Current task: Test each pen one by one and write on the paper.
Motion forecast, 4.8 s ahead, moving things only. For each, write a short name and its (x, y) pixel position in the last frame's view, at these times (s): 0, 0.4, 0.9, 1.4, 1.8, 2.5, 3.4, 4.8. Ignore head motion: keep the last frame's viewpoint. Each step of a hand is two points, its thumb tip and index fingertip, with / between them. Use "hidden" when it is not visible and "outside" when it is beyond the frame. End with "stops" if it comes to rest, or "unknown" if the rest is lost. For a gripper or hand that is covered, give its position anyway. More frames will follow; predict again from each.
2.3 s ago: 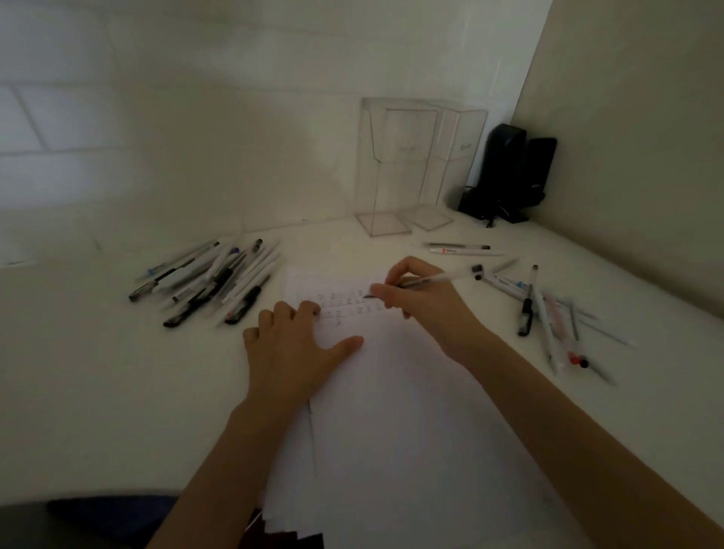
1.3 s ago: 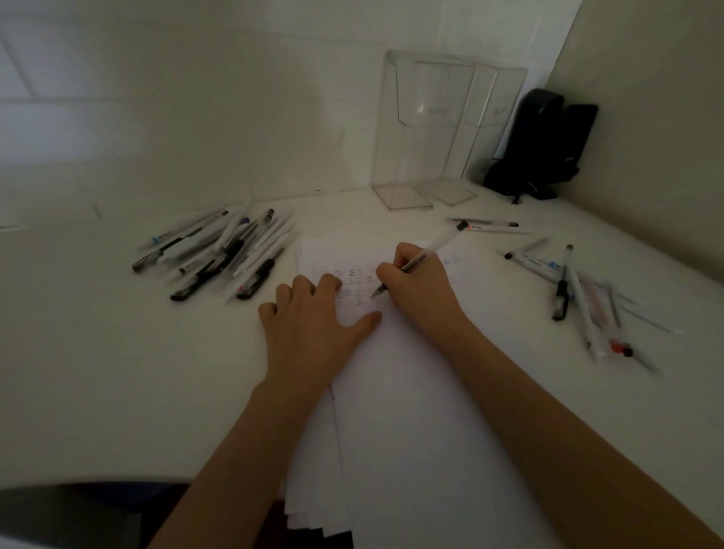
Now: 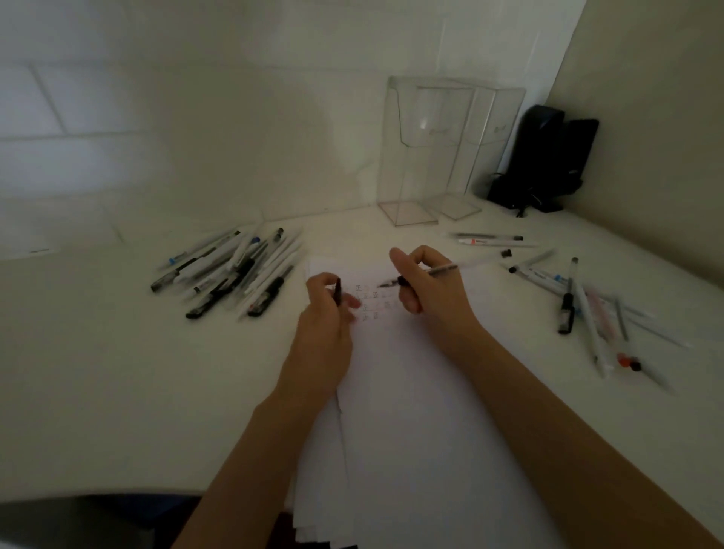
clear pen with black grip and cap: (441, 269) (442, 263) (408, 278) (260, 240) (303, 276) stops
white retractable pen: (589, 328) (589, 328) (589, 328) (589, 328) (589, 328) hidden (460, 279) (413, 307)
left hand: (344, 299)/(342, 277) (362, 303)/(361, 295) (373, 302)/(373, 289) (245, 266)/(234, 259) (318, 278)/(309, 263) (387, 316)/(381, 315) (371, 312)/(374, 316) (372, 306)/(364, 301)
right hand: (392, 253)/(415, 277) (429, 233)/(410, 269) (391, 250)/(384, 285) (389, 245)/(383, 258) (487, 255)/(485, 261) (562, 275)/(579, 294) (456, 291)/(453, 268) (412, 306)/(426, 282)

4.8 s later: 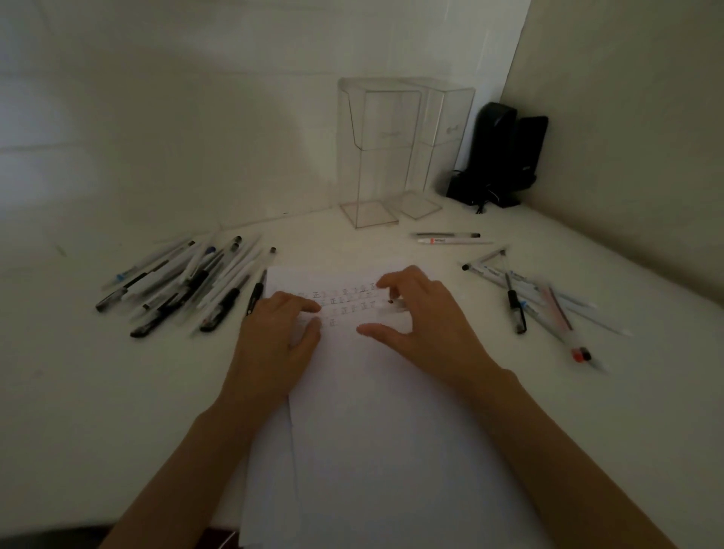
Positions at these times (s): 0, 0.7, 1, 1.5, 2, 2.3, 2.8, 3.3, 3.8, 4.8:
white retractable pen: (362, 316) (390, 289) (386, 280) (381, 279) (382, 278) (378, 277) (360, 287) (342, 304) (250, 281) (239, 301)
clear pen with black end: (484, 259) (484, 259) (484, 259) (484, 259) (484, 259) (484, 259) (484, 259) (484, 259) (484, 259) (434, 235)
left hand: (323, 315)/(319, 309) (346, 342)/(315, 295) (342, 340)/(318, 296) (346, 339)/(320, 298) (343, 340)/(320, 298) (345, 340)/(319, 298) (345, 335)/(319, 292) (364, 359)/(367, 328) (241, 302)/(243, 293) (318, 311)/(318, 285)
right hand: (362, 313)/(377, 288) (344, 287)/(364, 298) (344, 295)/(359, 304) (344, 305)/(359, 304) (342, 305)/(357, 307) (344, 303)/(362, 304) (374, 287)/(358, 253) (344, 283)/(337, 253) (357, 274)/(350, 252) (445, 242)/(437, 240)

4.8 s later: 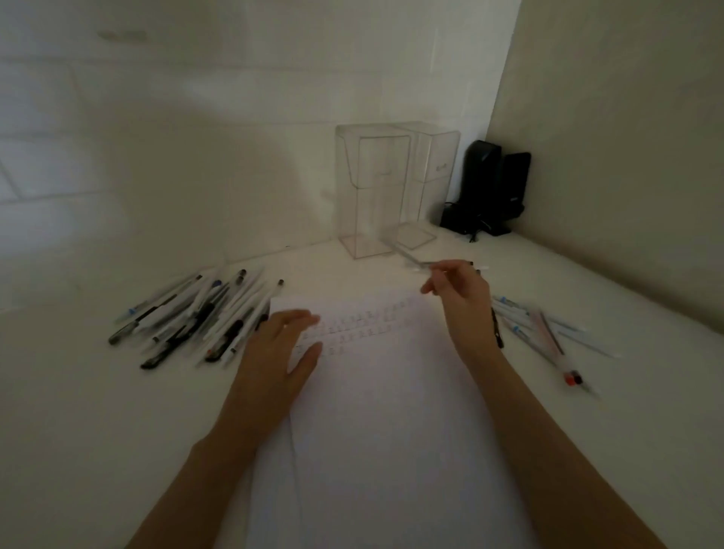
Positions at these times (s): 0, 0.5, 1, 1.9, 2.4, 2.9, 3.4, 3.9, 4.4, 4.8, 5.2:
clear pen with black end: (428, 265) (345, 321) (350, 328) (389, 310) (384, 312) (381, 313) (392, 310) (383, 315) (377, 318) (354, 332) (281, 293)
left hand: (318, 340)/(318, 315) (321, 341)/(322, 332) (339, 341)/(330, 345) (355, 388)/(360, 352) (356, 383)/(360, 352) (359, 383)/(360, 352) (316, 360)/(323, 329) (335, 347)/(318, 348) (333, 345)/(322, 341) (338, 353)/(336, 350) (275, 309)/(271, 303)
right hand: (437, 272)/(430, 271) (348, 308)/(343, 315) (332, 323)/(327, 339) (360, 318)/(373, 324) (357, 321)/(374, 326) (355, 323)/(371, 327) (365, 316)/(379, 322) (351, 295)/(361, 322) (357, 293)/(357, 322) (343, 301)/(353, 334) (342, 295)/(337, 304)

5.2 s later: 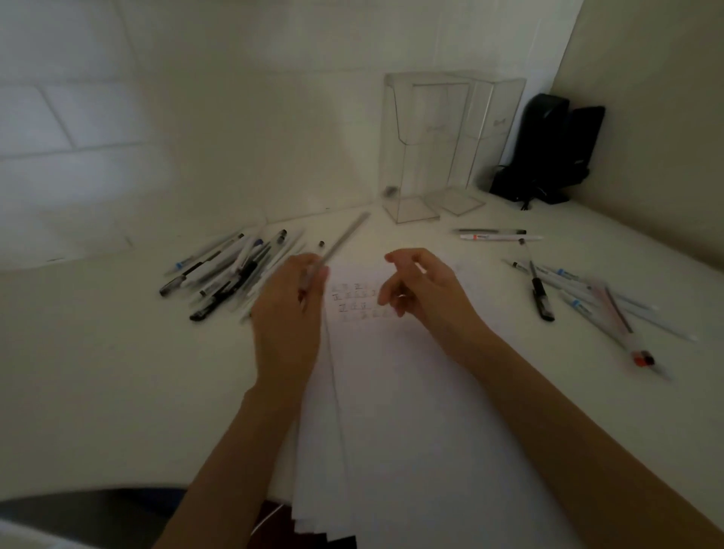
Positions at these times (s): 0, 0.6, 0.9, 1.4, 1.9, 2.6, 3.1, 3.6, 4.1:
clear pen with black end: (343, 239) (281, 280) stops
clear pen with black grip and cap: (536, 282) (523, 271) (468, 257) (409, 292) (446, 273) (447, 274) (449, 271) (449, 273) (467, 265)
left hand: (320, 268)/(316, 262) (310, 299)/(315, 290) (366, 298)/(357, 288) (377, 311)/(377, 304) (394, 320)/(362, 293) (403, 348)/(401, 317) (403, 348)/(401, 316) (402, 347)/(399, 316) (369, 303)/(368, 289)
right hand: (391, 255)/(384, 266) (528, 280)/(542, 286) (458, 250)/(455, 264) (380, 305)/(383, 303) (416, 271)/(391, 279) (406, 285)/(420, 296) (410, 288)/(428, 293) (409, 291)/(425, 296) (419, 249)/(427, 280)

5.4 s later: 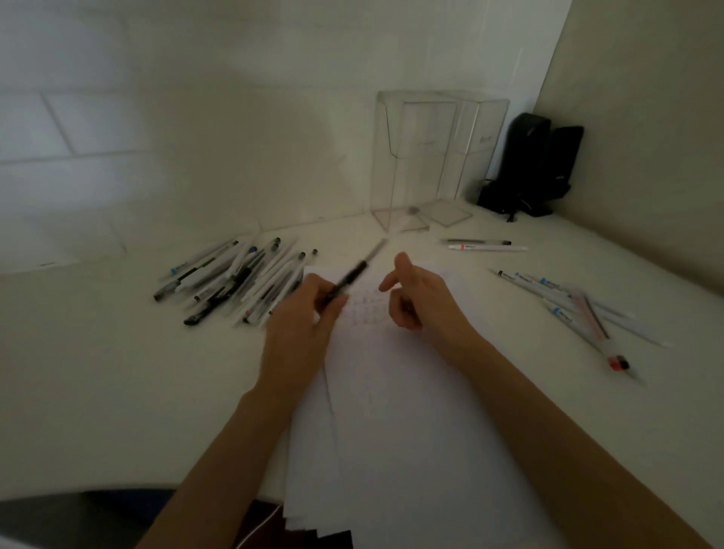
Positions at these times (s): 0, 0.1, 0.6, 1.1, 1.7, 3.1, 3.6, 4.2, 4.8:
clear pen with black grip and cap: (365, 261) (301, 250) (267, 282) stops
clear pen with black end: (600, 326) (600, 326) (598, 318) (597, 311) (442, 299) (459, 263) (456, 278) (446, 283) (451, 281)
left hand: (343, 294)/(337, 295) (290, 280)/(283, 285) (379, 305)/(364, 293) (458, 363)/(453, 350) (418, 313)/(412, 258) (407, 333)/(379, 301) (406, 332)/(379, 301) (402, 327)/(384, 296) (392, 316)/(377, 277)
right hand: (397, 255)/(382, 293) (395, 261)/(389, 291) (529, 287)/(532, 300) (582, 311)/(601, 331) (443, 303)/(450, 332) (466, 230)/(435, 245) (411, 272)/(419, 288) (412, 295)/(428, 292) (413, 291)/(429, 295)

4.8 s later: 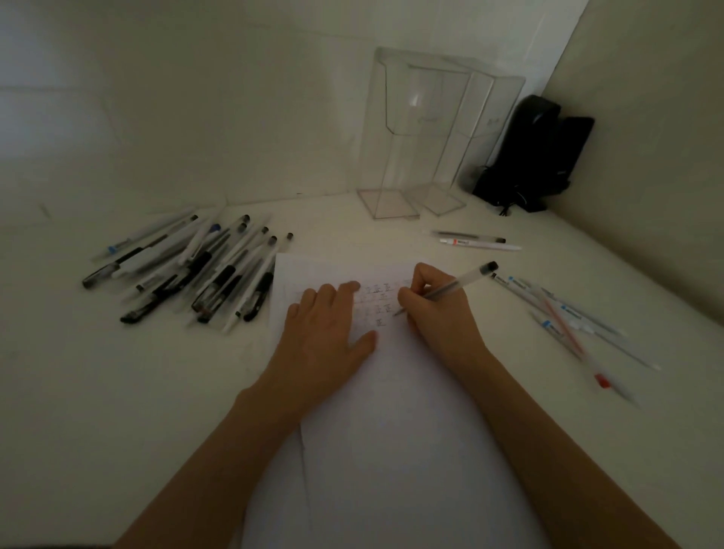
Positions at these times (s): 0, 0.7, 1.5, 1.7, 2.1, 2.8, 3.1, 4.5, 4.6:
clear pen with black end: (447, 289) (430, 296) (648, 412) outside outside hidden hidden hidden hidden
clear pen with red end: (571, 337) (571, 337) (571, 337) (571, 337) (571, 337) (571, 337) (571, 337) (431, 294) (433, 295)
left hand: (376, 323)/(362, 275) (386, 311)/(371, 309) (606, 435)/(553, 405) outside outside (689, 454)/(667, 417) (448, 366)/(448, 350) (396, 315)/(388, 324) (399, 312)/(388, 323)
right hand: (401, 293)/(420, 301) (394, 269)/(414, 300) (635, 348)/(612, 406) outside outside outside (587, 348)/(594, 344) (410, 292)/(395, 308) (412, 290)/(394, 305)

